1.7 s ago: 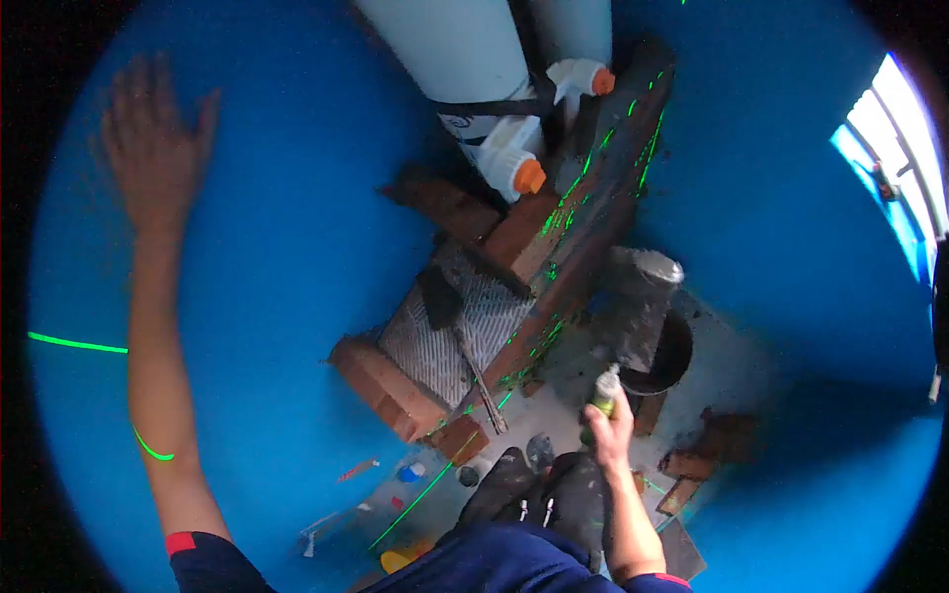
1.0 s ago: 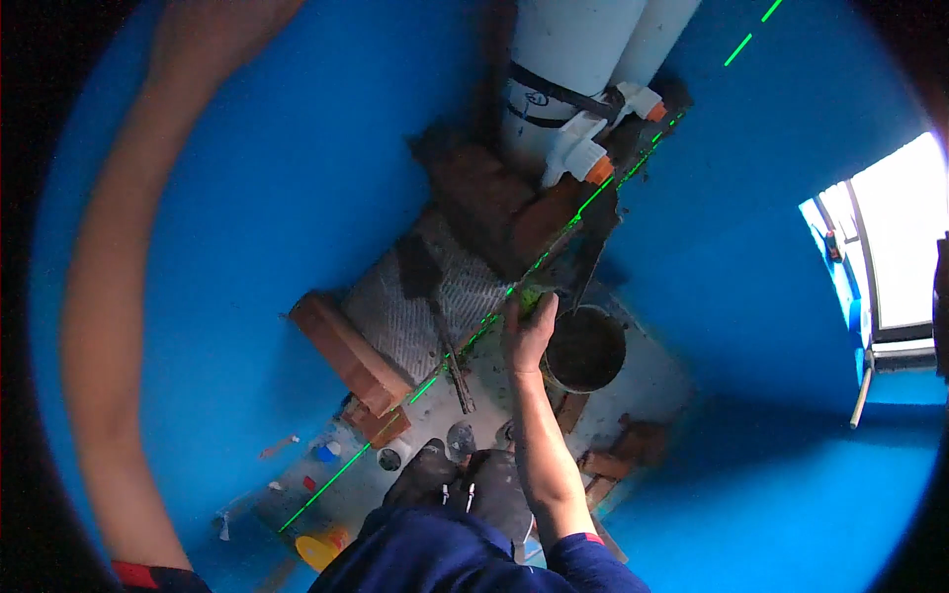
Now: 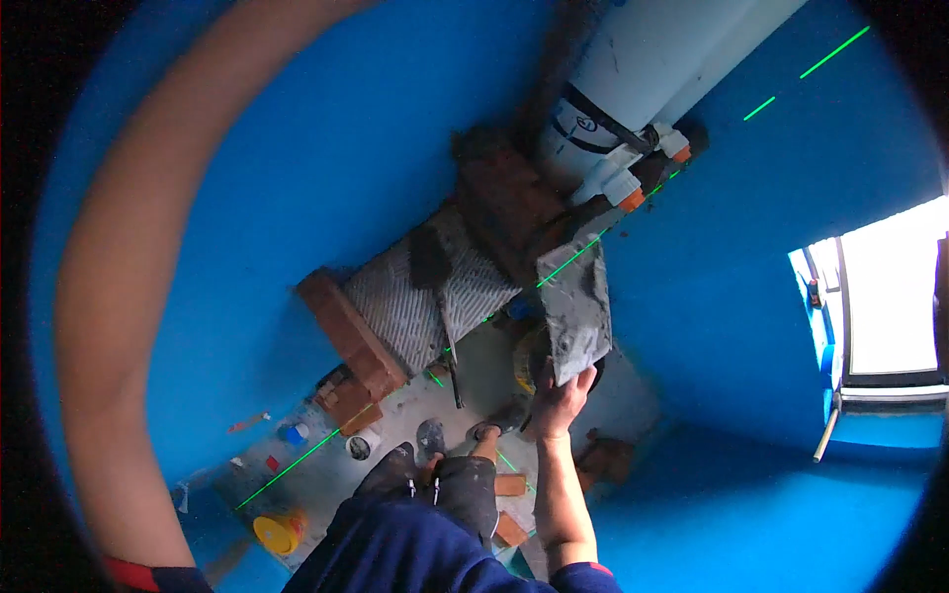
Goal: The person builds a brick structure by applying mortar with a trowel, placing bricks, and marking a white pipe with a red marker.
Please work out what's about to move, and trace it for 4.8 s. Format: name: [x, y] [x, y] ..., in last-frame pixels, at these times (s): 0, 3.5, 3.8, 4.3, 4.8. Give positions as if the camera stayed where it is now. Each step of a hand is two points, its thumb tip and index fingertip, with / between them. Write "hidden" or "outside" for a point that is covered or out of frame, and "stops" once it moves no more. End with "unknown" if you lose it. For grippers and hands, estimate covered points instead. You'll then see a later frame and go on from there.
rectangular plastering trowel with green handle: [574, 314] [582, 385] [591, 393] [619, 283] [555, 179]
right hand: [550, 371]/[566, 353] [573, 429]/[574, 423] [576, 453]/[577, 443] [602, 394]/[611, 369] [566, 273]/[582, 242]

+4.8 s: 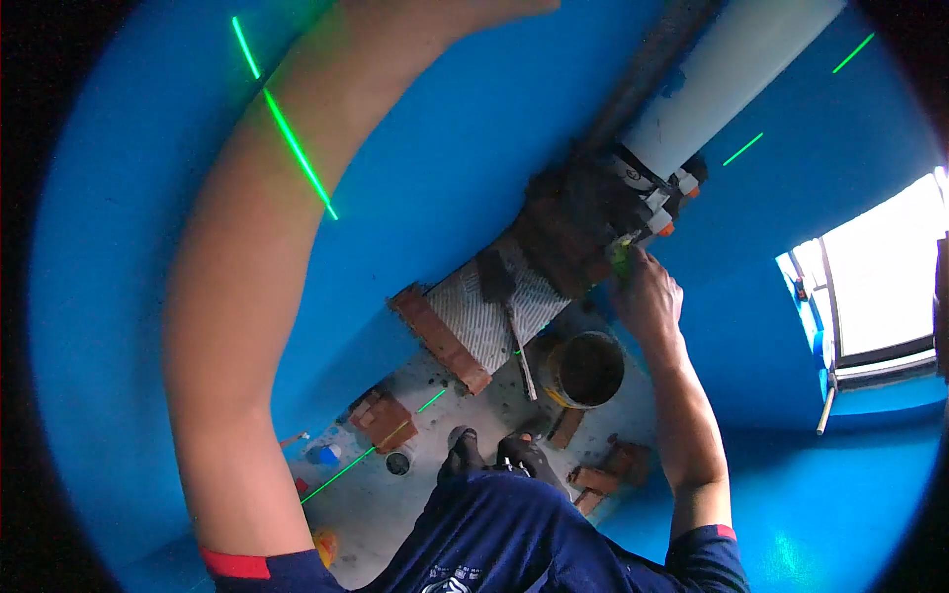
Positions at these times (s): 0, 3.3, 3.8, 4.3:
rectangular plastering trowel with green handle: [611, 215] [635, 168] [689, 187] [533, 258]
right hand: [621, 283]/[631, 260] [688, 171]/[672, 157] [723, 269]/[726, 240] [561, 328]/[557, 318]

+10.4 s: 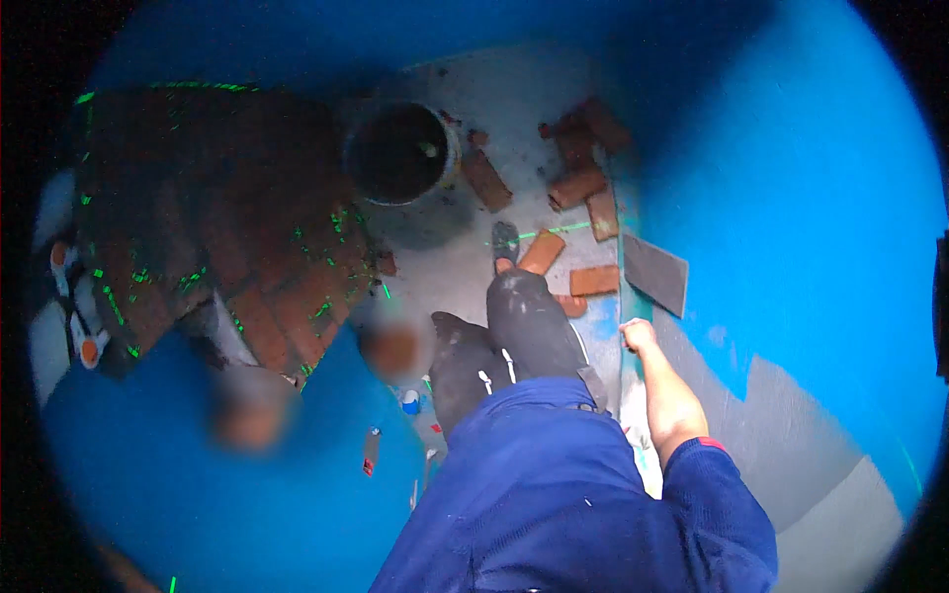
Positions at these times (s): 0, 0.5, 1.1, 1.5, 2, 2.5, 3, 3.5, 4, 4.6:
narrow metal brick trowel: [241, 365] [241, 365] [241, 365] [241, 365] [241, 365] [241, 365] [241, 365] [230, 355] [393, 247] [397, 211]
red clay brick: [595, 280] [595, 280] [595, 280] [597, 281] [509, 263] [388, 313] [468, 419] [455, 418] [386, 413] [416, 382]
right hand: [617, 327]/[620, 332] [571, 364]/[576, 365] [560, 293]/[583, 309] [585, 276]/[595, 295] [520, 296]/[504, 294] [420, 157]/[429, 147] [375, 244]/[376, 244] [261, 371]/[278, 383] [441, 265]/[466, 270] [428, 173]/[434, 169]

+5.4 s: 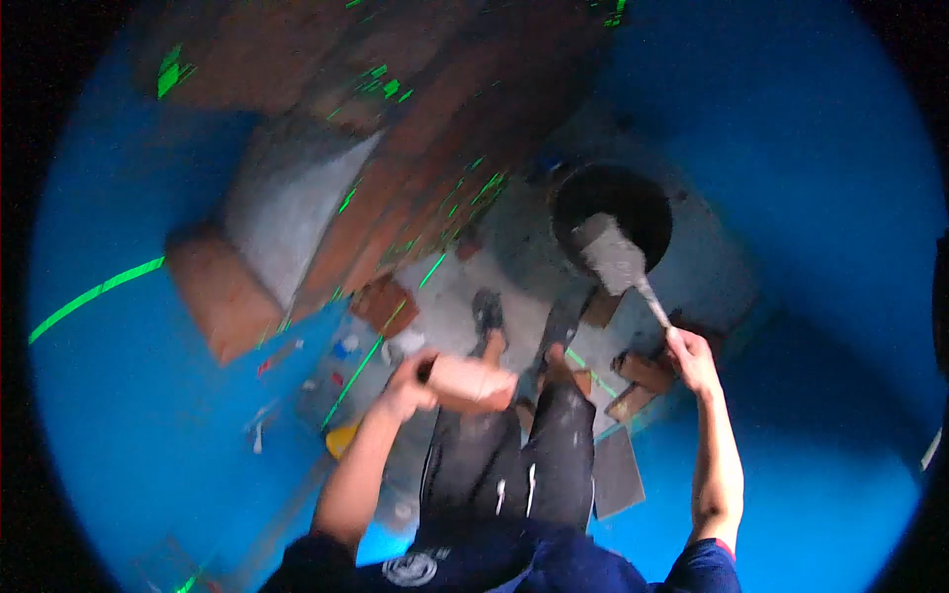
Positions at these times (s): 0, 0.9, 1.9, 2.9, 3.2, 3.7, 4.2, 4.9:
narrow metal brick trowel: [633, 277] [551, 481] outside outside [503, 419] [261, 217] [701, 113] [756, 184]
red clay brick: [472, 384] [400, 545] hidden [231, 529] [122, 529] [144, 496] hidden [113, 89]
left hand: [429, 401]/[448, 368] [333, 506]/[393, 518] unknown
right hand: [670, 331]/[672, 354] [598, 564]/[621, 563] outside outside [442, 572]/[461, 502] outside/[351, 487] [587, 423]/[571, 389] [706, 357]/[687, 353]

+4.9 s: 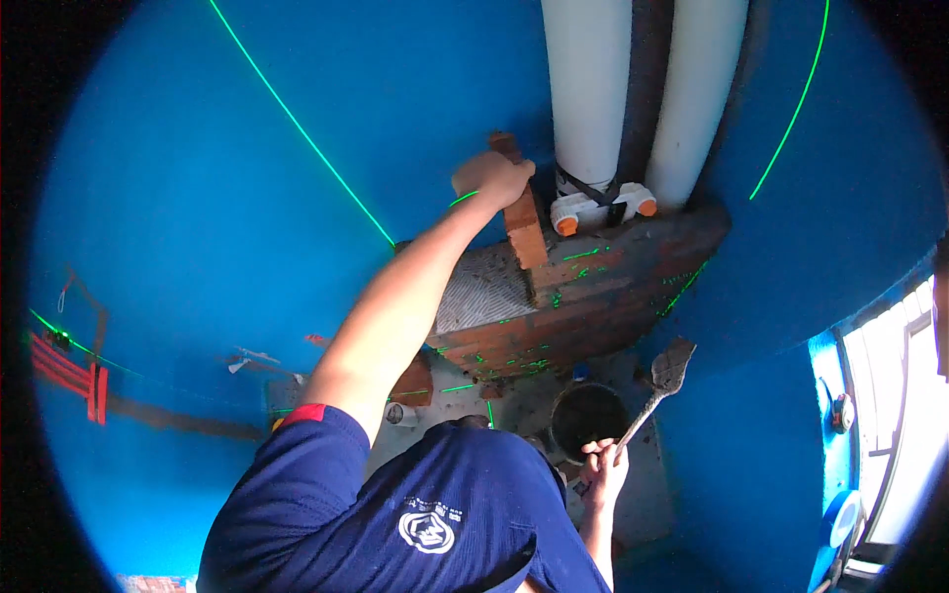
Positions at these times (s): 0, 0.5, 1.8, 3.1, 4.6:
narrow metal brick trowel: [657, 394] [660, 407] [614, 368] [583, 347] [541, 335]
red clay brick: [519, 205] [532, 205] [538, 204] [532, 198] [547, 206]
left hand: [533, 167]/[499, 177] [542, 168]/[518, 180] [554, 171]/[528, 177] [508, 172]/[529, 141] [546, 198]/[563, 194]
right hand: [611, 442]/[604, 444] [622, 451]/[610, 454] [579, 434]/[575, 440] [562, 419]/[558, 432] [501, 380]/[479, 393]

